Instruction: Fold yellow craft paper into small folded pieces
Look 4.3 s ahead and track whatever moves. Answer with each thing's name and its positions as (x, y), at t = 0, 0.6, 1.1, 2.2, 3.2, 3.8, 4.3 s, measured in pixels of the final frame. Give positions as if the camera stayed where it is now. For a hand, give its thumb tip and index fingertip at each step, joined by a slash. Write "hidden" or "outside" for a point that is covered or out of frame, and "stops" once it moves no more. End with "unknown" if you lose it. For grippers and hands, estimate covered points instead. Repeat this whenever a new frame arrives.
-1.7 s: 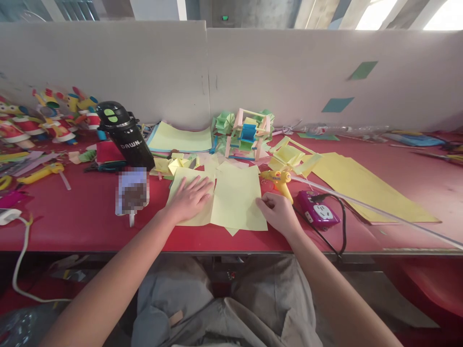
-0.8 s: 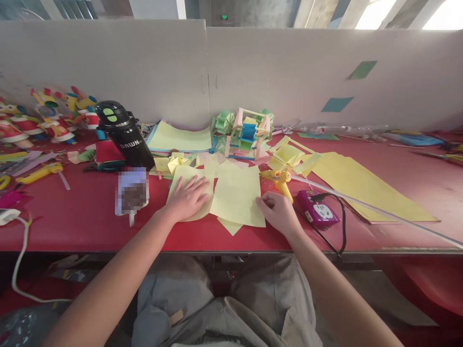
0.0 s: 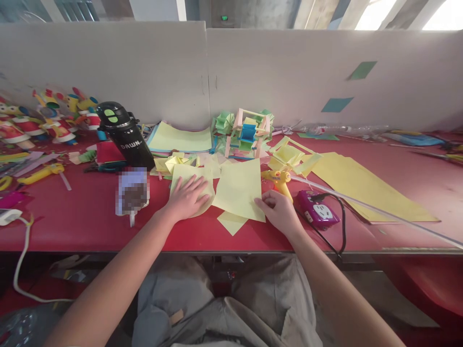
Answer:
pale yellow paper sheet: (239, 190) (241, 186) (243, 184) (231, 168) (214, 164) (213, 162) (219, 164)
right hand: (254, 199)/(263, 204) (256, 198)/(261, 197) (261, 196)/(265, 197) (251, 179)/(250, 177) (217, 210)/(219, 210) (224, 197)/(227, 199) (249, 162)/(235, 164)

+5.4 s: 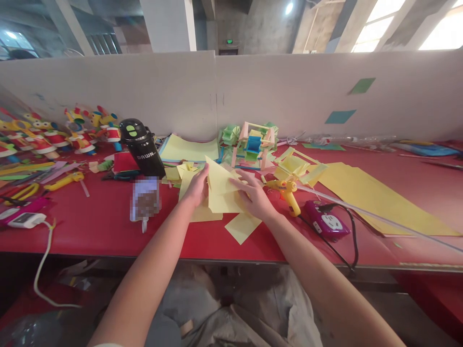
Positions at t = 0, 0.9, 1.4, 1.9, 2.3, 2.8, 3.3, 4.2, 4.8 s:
pale yellow paper sheet: (224, 188) (232, 178) (233, 188) (234, 191) (232, 193) (234, 194) stops
left hand: (211, 165)/(219, 170) (221, 174)/(218, 169) (223, 176)/(217, 170) (223, 177)/(215, 171) (220, 173)/(214, 170) (222, 174)/(216, 172) (222, 173)/(217, 171) (217, 167)/(215, 170) (210, 166)/(206, 165)
right hand: (240, 191)/(227, 181) (237, 183)/(236, 179) (241, 181)/(242, 177) (243, 176)/(244, 178) (241, 178)/(244, 174) (242, 178)/(241, 177) (243, 176)/(242, 174) stops

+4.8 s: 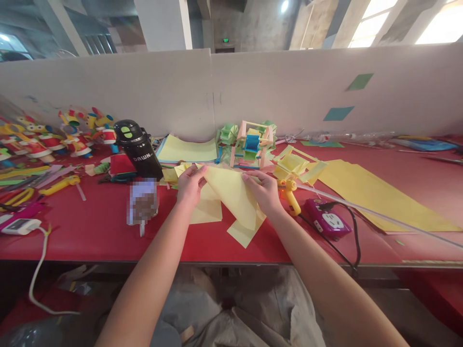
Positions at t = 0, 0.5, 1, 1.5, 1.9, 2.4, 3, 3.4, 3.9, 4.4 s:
left hand: (208, 167)/(204, 166) (205, 165)/(201, 166) (206, 165)/(201, 166) (205, 166)/(201, 166) (205, 166)/(200, 166) (205, 165)/(200, 167) (207, 167)/(202, 166) (210, 166)/(212, 168) (224, 180)/(220, 175) (223, 177)/(221, 180)

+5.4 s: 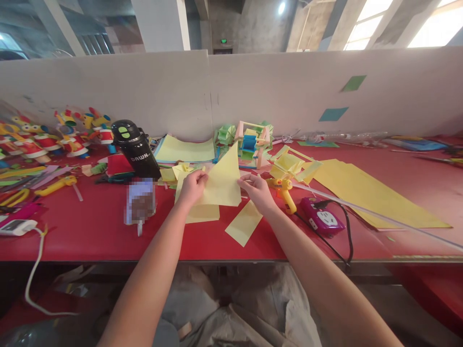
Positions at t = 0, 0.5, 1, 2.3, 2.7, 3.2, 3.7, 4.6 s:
pale yellow paper sheet: (223, 181) (218, 208) (222, 212) (210, 205) (219, 195) (222, 175) (222, 173) (228, 186)
left hand: (207, 176)/(207, 180) (212, 191)/(211, 195) (219, 191)/(223, 196) (223, 186)/(224, 188) (208, 186)/(208, 187) (197, 174)/(199, 174) (196, 167)/(195, 167) (210, 175)/(208, 174)
right hand: (237, 178)/(240, 181) (238, 183)/(236, 183) (225, 190)/(223, 193) (232, 185)/(229, 188) (248, 174)/(246, 178) (253, 174)/(249, 174) (242, 180)/(238, 180) (239, 178)/(240, 172)

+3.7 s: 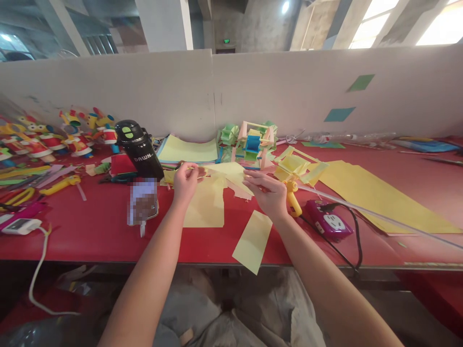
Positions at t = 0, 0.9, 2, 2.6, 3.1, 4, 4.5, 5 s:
pale yellow paper sheet: (226, 173) (232, 188) (231, 191) (228, 187) (222, 199) (221, 202) (221, 199) (220, 198)
left hand: (200, 167)/(198, 168) (213, 176)/(211, 175) (205, 171)/(206, 177) (212, 185)/(213, 178) (224, 197)/(224, 189) (229, 198)/(228, 192) (225, 185)/(223, 186) (225, 185)/(222, 182)
right hand: (246, 182)/(243, 181) (243, 179)/(244, 173) (248, 184)/(243, 183) (242, 182)/(239, 182) (235, 189)/(228, 187) (233, 189)/(233, 192) stops

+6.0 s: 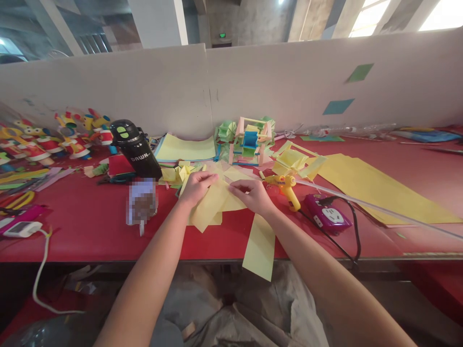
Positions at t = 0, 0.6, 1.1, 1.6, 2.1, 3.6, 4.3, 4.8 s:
pale yellow paper sheet: (216, 200) (224, 195) (231, 193) (230, 191) (226, 180) (216, 189) (230, 205) (234, 184)
left hand: (219, 175)/(219, 182) (224, 183)/(221, 186) (218, 184)/(217, 185) (215, 179)/(214, 182) (205, 174)/(204, 177) (197, 175)/(195, 176) (220, 189)/(221, 190) (201, 183)/(200, 185)
right hand: (229, 187)/(228, 192) (231, 183)/(233, 187) (239, 176)/(237, 180) (238, 179)/(240, 184) (244, 168)/(238, 175) (246, 181)/(248, 188) (232, 189)/(228, 191) (250, 173)/(248, 178)

